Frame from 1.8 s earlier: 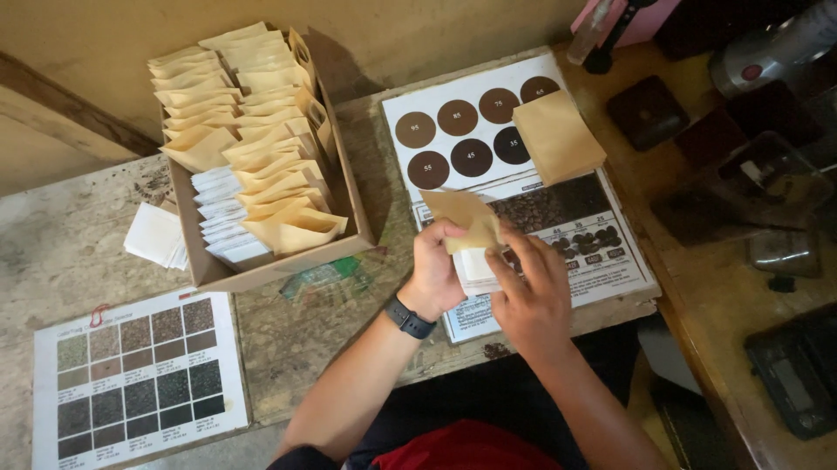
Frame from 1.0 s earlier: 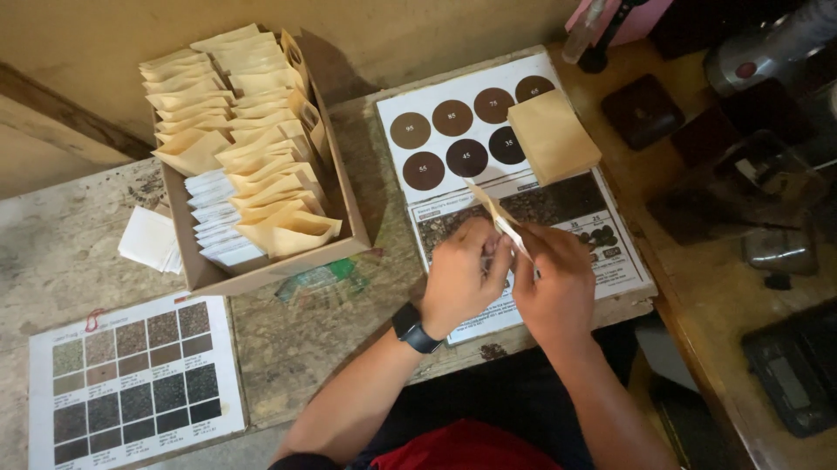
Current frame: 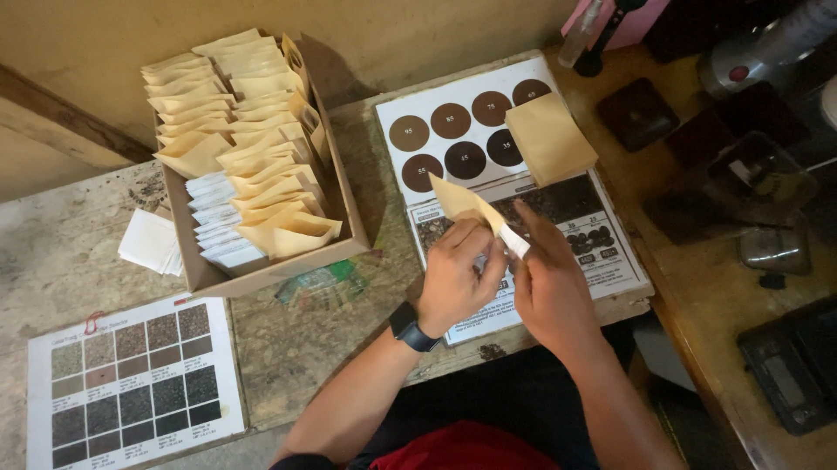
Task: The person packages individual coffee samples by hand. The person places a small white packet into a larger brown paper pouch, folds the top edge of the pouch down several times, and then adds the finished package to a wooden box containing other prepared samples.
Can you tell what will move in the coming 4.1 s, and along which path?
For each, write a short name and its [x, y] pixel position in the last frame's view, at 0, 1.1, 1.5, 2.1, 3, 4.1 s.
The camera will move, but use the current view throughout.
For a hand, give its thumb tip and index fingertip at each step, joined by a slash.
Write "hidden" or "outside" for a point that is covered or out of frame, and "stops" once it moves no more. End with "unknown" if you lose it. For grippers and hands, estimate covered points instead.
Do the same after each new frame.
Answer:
brown paper pouch: [466, 204] [457, 219] [504, 208] [489, 211] [500, 230] [240, 149]
small white packet: [514, 242] [477, 272] [515, 243] [509, 246] hidden hidden
left hand: [500, 238]/[492, 259] [459, 214]/[479, 207] [516, 250]/[499, 240] [507, 243]/[497, 264] [522, 268]/[509, 285] [186, 201]/[197, 168]
right hand: [515, 253]/[505, 240] [490, 268]/[486, 261] [517, 248]/[508, 231] [513, 249]/[510, 243] [519, 250]/[519, 248] [269, 157]/[285, 110]

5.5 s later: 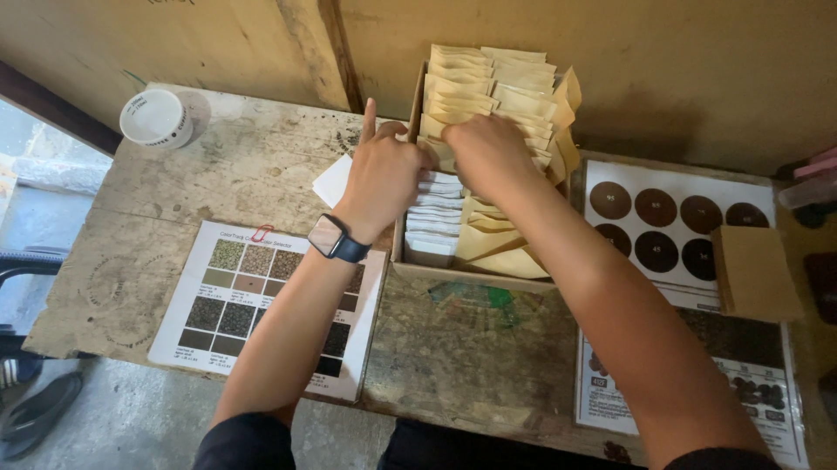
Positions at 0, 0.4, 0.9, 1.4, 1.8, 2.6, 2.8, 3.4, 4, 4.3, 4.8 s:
brown paper pouch: [441, 153] [444, 149] [450, 150] [455, 145] [460, 129] [452, 151] stops
small white packet: hidden hidden hidden hidden [459, 157] [564, 226] [628, 285] [731, 385] [738, 391] stops
left hand: [427, 174]/[428, 173] [426, 169]/[428, 170] [437, 181]/[433, 177] [439, 165]/[429, 159] [443, 161]/[441, 149] [561, 220]/[563, 210] [628, 273]/[630, 268] [748, 323]/[742, 313] [734, 301]/[739, 291] [741, 295]/[752, 291] [727, 303]/[731, 276]
right hand: [465, 162]/[459, 156] [468, 163]/[457, 137] [470, 167]/[461, 137] [474, 171]/[468, 142] [475, 155]/[474, 158] [570, 233]/[577, 205] [630, 286]/[636, 272] [744, 396]/[755, 397] stops

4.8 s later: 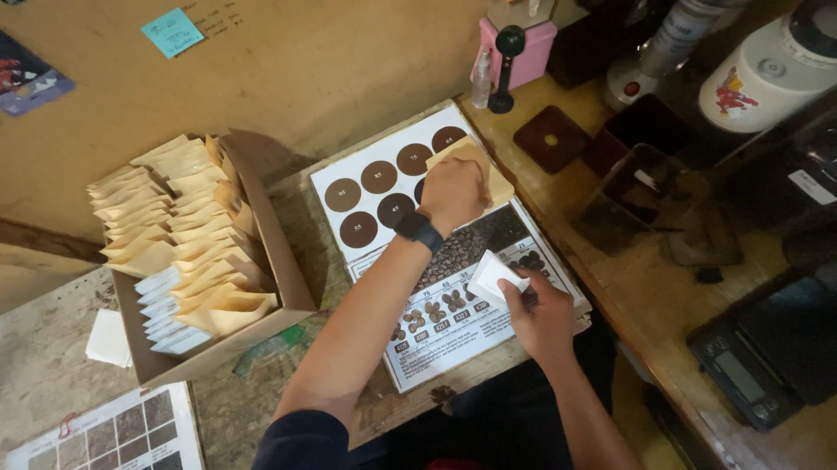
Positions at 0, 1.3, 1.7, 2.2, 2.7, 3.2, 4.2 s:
left hand: [486, 209]/[473, 187] [482, 196]/[478, 191] [485, 193]/[486, 194] [481, 212]/[474, 200] [481, 205]/[477, 205] [482, 194]/[480, 181] [452, 159]/[461, 139]

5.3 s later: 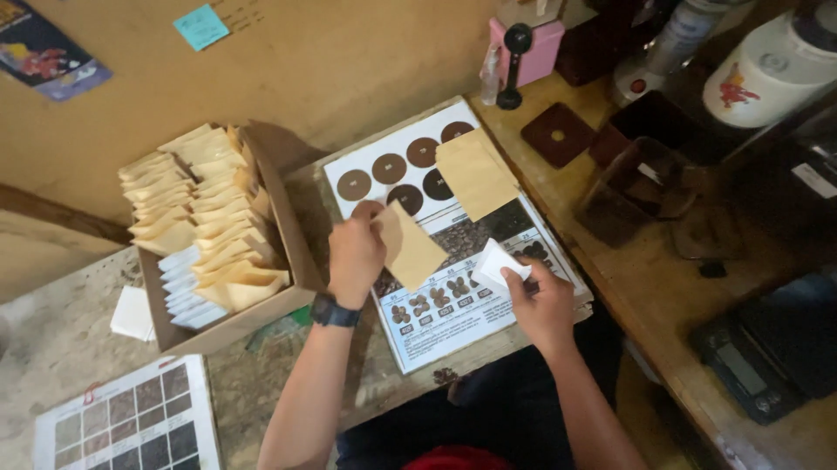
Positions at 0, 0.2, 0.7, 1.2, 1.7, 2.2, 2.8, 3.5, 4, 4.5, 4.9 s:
small white packet: [498, 268] [500, 270] [499, 269] [485, 279] [463, 299] [440, 289] [441, 280] [453, 276] [461, 266] [437, 282] [463, 262]
brown paper pouch: [408, 244] [409, 267] [394, 260] [383, 260] [379, 250] [393, 250] [385, 254] [391, 245] [402, 234] [383, 258] [402, 230]
left hand: [376, 226]/[380, 213] [392, 251]/[390, 242] [422, 291]/[418, 291] [401, 292]/[410, 273] [421, 296]/[406, 270] [420, 283]/[416, 272] [411, 278]/[418, 269] [413, 275]/[423, 272] [421, 265]/[408, 266] [379, 246]/[367, 244] [399, 252]/[409, 257]
right hand: [503, 270]/[509, 268] [503, 272]/[515, 266] [504, 272]/[515, 267] [491, 293]/[500, 262] [451, 296]/[452, 284] [426, 293]/[425, 278] [430, 281]/[430, 267] [429, 275]/[444, 263] [441, 264]/[456, 255] [415, 282]/[423, 272] [440, 263]/[458, 252]

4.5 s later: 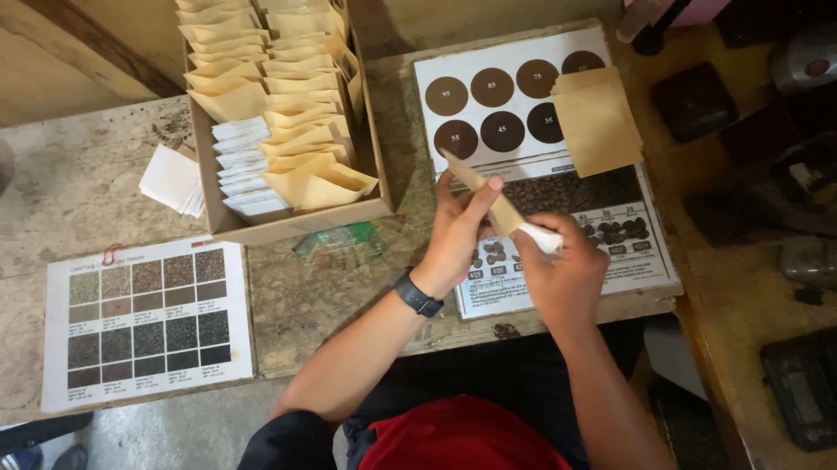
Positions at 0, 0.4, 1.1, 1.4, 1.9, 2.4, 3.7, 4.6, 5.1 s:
small white packet: [544, 239] [576, 224] [577, 217] [581, 214] [580, 217] [581, 214] [554, 230] stops
brown paper pouch: [487, 195] [518, 169] [513, 178] [515, 179] [517, 182] [519, 184] [503, 197] [507, 210] [505, 209]
left hand: [497, 181]/[459, 172] [511, 194]/[514, 202] [522, 207]/[518, 216] [527, 211]/[523, 220] [532, 222]/[525, 227] [538, 234]/[514, 235] [524, 235]/[507, 247] [530, 236]/[509, 258] [524, 240]/[509, 256]
right hand: [516, 232]/[532, 223] [548, 218]/[571, 210] [542, 220]/[565, 205] [551, 214]/[572, 205] [545, 219]/[561, 212] [554, 215]/[566, 213] [530, 259]/[564, 189] [536, 257]/[546, 234] [533, 251]/[543, 239]

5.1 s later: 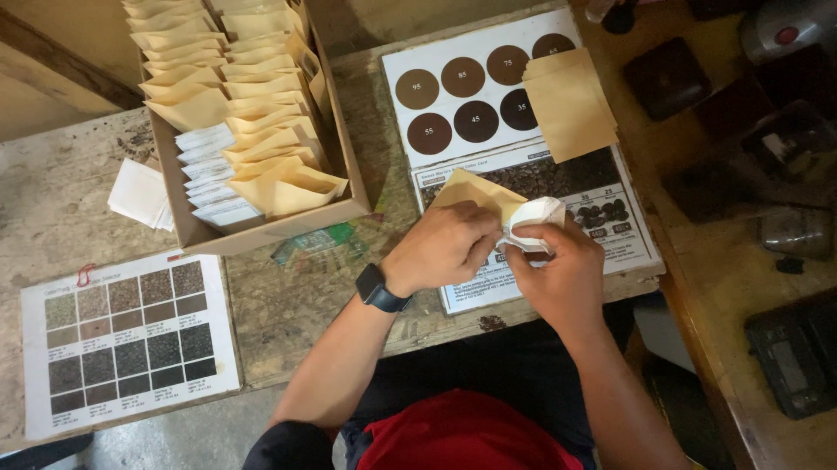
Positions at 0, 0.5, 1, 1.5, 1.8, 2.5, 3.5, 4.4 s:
small white packet: [534, 223] [533, 223] [536, 218] [536, 215] [542, 216] [559, 208] [469, 259] [477, 261]
brown paper pouch: [477, 201] [476, 200] [477, 193] [476, 191] [485, 187] [498, 168] [447, 201] [449, 205]
left hand: [499, 231]/[484, 248] [494, 236]/[479, 249] [500, 252]/[488, 244] [498, 234]/[486, 246] [502, 229]/[487, 244] [522, 234]/[496, 218] [451, 196]/[491, 179] [460, 211]/[489, 185]
right hand: [510, 241]/[518, 229] [505, 245]/[514, 231] [510, 238]/[516, 225] [508, 237]/[516, 223] [527, 229]/[550, 201] [538, 211]/[549, 201] [483, 247]/[475, 250] [489, 247]/[483, 249]

